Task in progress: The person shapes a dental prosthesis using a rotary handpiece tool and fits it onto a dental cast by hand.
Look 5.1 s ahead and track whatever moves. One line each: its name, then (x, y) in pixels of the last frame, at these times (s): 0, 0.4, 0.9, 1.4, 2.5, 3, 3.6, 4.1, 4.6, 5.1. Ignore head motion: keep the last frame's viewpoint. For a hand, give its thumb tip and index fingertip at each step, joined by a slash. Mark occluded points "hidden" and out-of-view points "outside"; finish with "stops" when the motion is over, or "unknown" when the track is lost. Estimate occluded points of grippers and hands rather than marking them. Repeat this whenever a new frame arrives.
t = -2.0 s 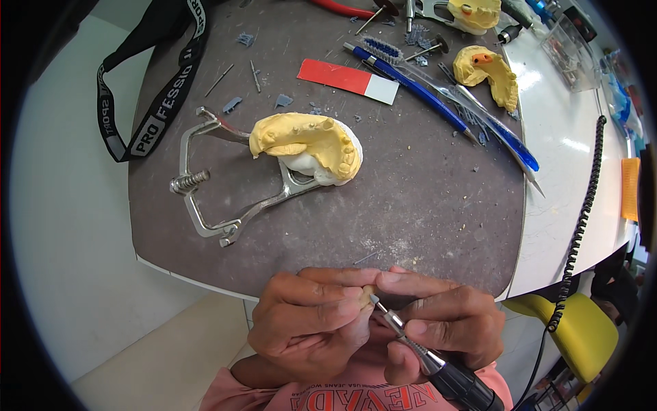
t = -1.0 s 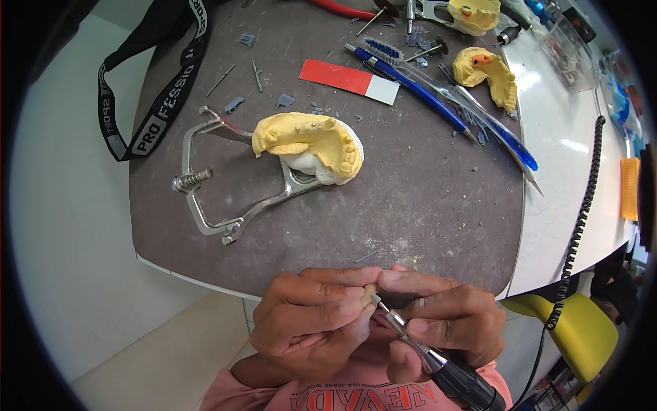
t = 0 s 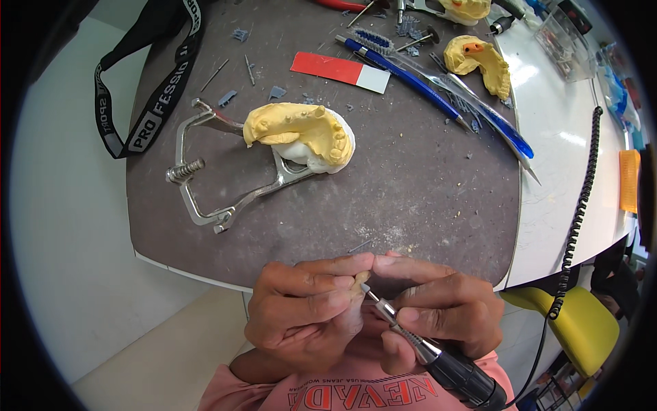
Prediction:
left hand: (358, 290)/(341, 294) (356, 291)/(343, 297) (349, 294)/(317, 291) (354, 294)/(327, 295) (357, 303)/(327, 298) (360, 304)/(327, 299) (358, 304)/(329, 299) (364, 302)/(335, 301) (366, 297)/(337, 301) (369, 297)/(340, 301)

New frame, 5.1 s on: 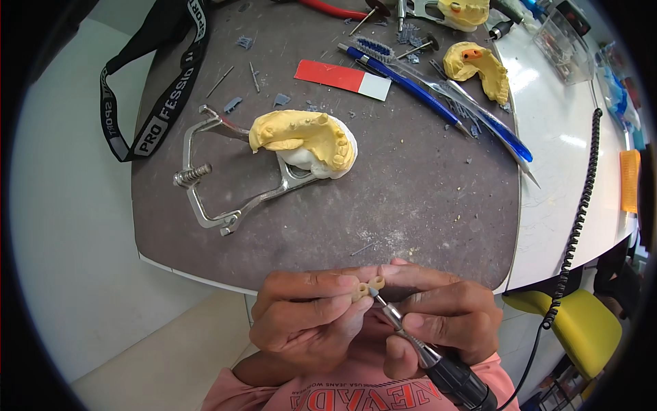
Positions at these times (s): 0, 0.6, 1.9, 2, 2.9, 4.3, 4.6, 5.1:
small beige dental bridge: (368, 289) (367, 289) hidden hidden (333, 244) (239, 30) (275, 73) (286, 86)
black rotary handpiece: (435, 365) (431, 366) (563, 138) (559, 128) (558, 123) stops
yellow dental cast on metal articulator: (284, 154) (284, 154) (284, 154) (284, 154) (284, 154) (294, 130) (310, 102) (299, 100)
blue and clear toothbrush: (453, 92) (453, 92) (453, 92) (453, 92) (446, 214) (444, 116) stops
left hand: (369, 299)/(341, 302) (369, 298)/(342, 301) (299, 273)/(288, 273) (310, 281)/(298, 278) (331, 264)/(332, 225) (230, 31)/(250, 21) (265, 70)/(278, 62) (281, 88)/(287, 80)
right hand: (382, 334)/(412, 317) (375, 335)/(404, 319) (559, 168)/(568, 152) (558, 154)/(571, 144) (488, 240)/(481, 233) (313, 119)/(308, 56) (342, 73)/(336, 41) (324, 77)/(326, 42)

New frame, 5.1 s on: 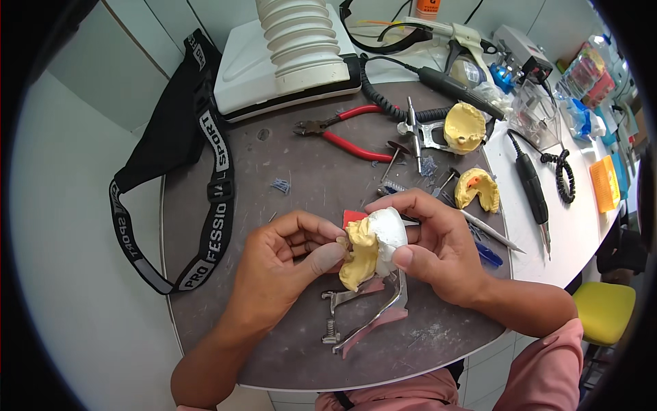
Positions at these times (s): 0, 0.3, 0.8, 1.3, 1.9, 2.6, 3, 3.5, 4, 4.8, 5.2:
small beige dental bridge: (343, 244) (340, 242) (342, 245) (350, 254) (349, 258) (358, 264) (362, 262) (363, 263) (362, 261) (358, 261) (357, 264)
yellow dental cast on metal articulator: (368, 265) (364, 267) (364, 269) (369, 281) (367, 284) (364, 296) (363, 293) (364, 293) (366, 292) (368, 285) (364, 290)
left hand: (342, 248)/(339, 235) (339, 248)/(332, 232) (342, 249)/(339, 236) (344, 255)/(343, 245) (343, 261)/(345, 248) (348, 270)/(343, 259) (351, 275)/(349, 262) (352, 275)/(351, 262) (352, 274)/(348, 264) (339, 270)/(351, 255) (343, 271)/(350, 260)
right hand: (392, 254)/(376, 208) (385, 262)/(372, 213) (385, 260)/(372, 214) (401, 262)/(381, 222) (401, 273)/(380, 222) (407, 299)/(386, 237) (412, 296)/(392, 238) (418, 295)/(393, 240) (420, 289)/(396, 238) (419, 291)/(398, 231) (416, 298)/(397, 234)

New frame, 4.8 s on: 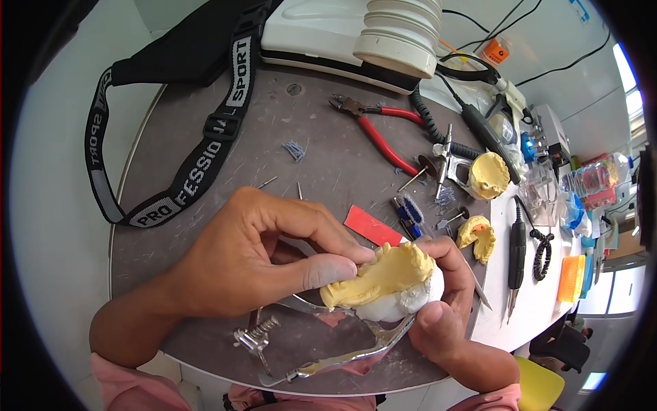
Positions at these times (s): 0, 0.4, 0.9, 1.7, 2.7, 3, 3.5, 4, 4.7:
small beige dental bridge: (366, 265) (363, 269) (363, 270) (362, 276) (354, 275) (350, 276) (346, 275) (343, 275) (360, 273)
yellow dental cast on metal articulator: (370, 295) (364, 299) (364, 300) (370, 310) (376, 308) (371, 310) (369, 305) (366, 304) (371, 300)
left hand: (341, 269)/(360, 257) (346, 271)/(355, 261) (343, 279)/(346, 264) (342, 290)/(342, 271) (335, 289)/(338, 267) (333, 288)/(336, 263) (332, 284)/(333, 258) (328, 283)/(333, 257) (336, 251)/(342, 237)
right hand: (421, 316)/(408, 246) (415, 322)/(407, 250) (417, 321)/(406, 249) (432, 306)/(392, 248) (447, 291)/(382, 248) (411, 303)/(393, 250) (420, 304)/(383, 254) (406, 323)/(383, 254) (417, 297)/(392, 236)

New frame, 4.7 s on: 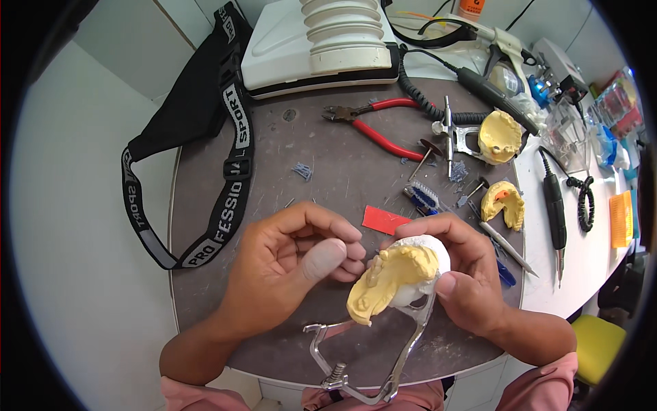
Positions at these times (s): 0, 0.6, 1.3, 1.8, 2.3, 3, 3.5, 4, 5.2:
small beige dental bridge: (376, 269) (375, 283) (363, 287) (359, 289) (361, 289) (362, 290) (375, 282) (379, 279) (381, 279)
yellow dental cast on metal articulator: (390, 293) (390, 311) (373, 324) (377, 322) (378, 322) (378, 322) (389, 317) (379, 307) (370, 301)
left hand: (345, 255)/(352, 241) (370, 260)/(426, 268) (341, 264)/(426, 297) (351, 282)/(422, 296) unknown
right hand: (432, 284)/(404, 228) (435, 285)/(401, 229) (423, 310)/(398, 253) (418, 308)/(394, 258) (420, 308)/(394, 257) (425, 311)/(395, 258) (429, 294)/(410, 243) (433, 298)/(411, 242) (429, 306)/(409, 247)

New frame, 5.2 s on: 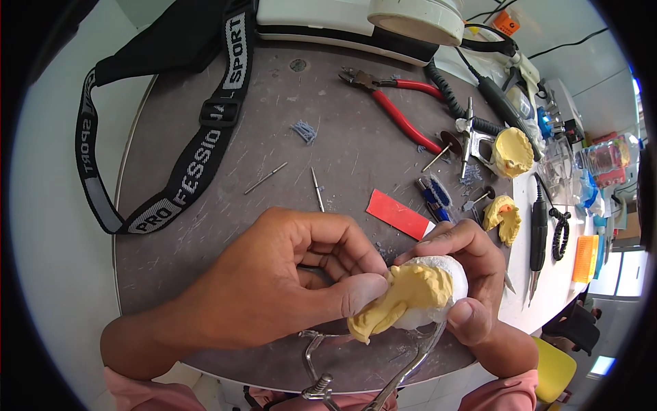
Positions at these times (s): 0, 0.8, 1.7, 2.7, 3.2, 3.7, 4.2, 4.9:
small beige dental bridge: (390, 279) (392, 280) (391, 280) (371, 242) outside (405, 396) (401, 381) (398, 381)
black rotary handpiece: (538, 239) (538, 239) (538, 239) (538, 239) (538, 239) (535, 238) (486, 410) outside
yellow dental cast on metal articulator: (398, 310) (396, 314) (398, 313) (393, 307) (388, 343) (388, 336) stops
left hand: (372, 290)/(374, 278) (377, 293)/(373, 281) (376, 292)/(373, 279) (368, 238)/(371, 232) outside (401, 407)/(408, 374) (401, 394)/(402, 358) (392, 395)/(405, 359)
right hand: (448, 315)/(423, 246) (457, 314)/(424, 245) (455, 314)/(424, 246) (424, 317)/(416, 255) (403, 360)/(423, 338) (523, 252)/(533, 264) (452, 392)/(472, 372) (408, 407)/(439, 390)

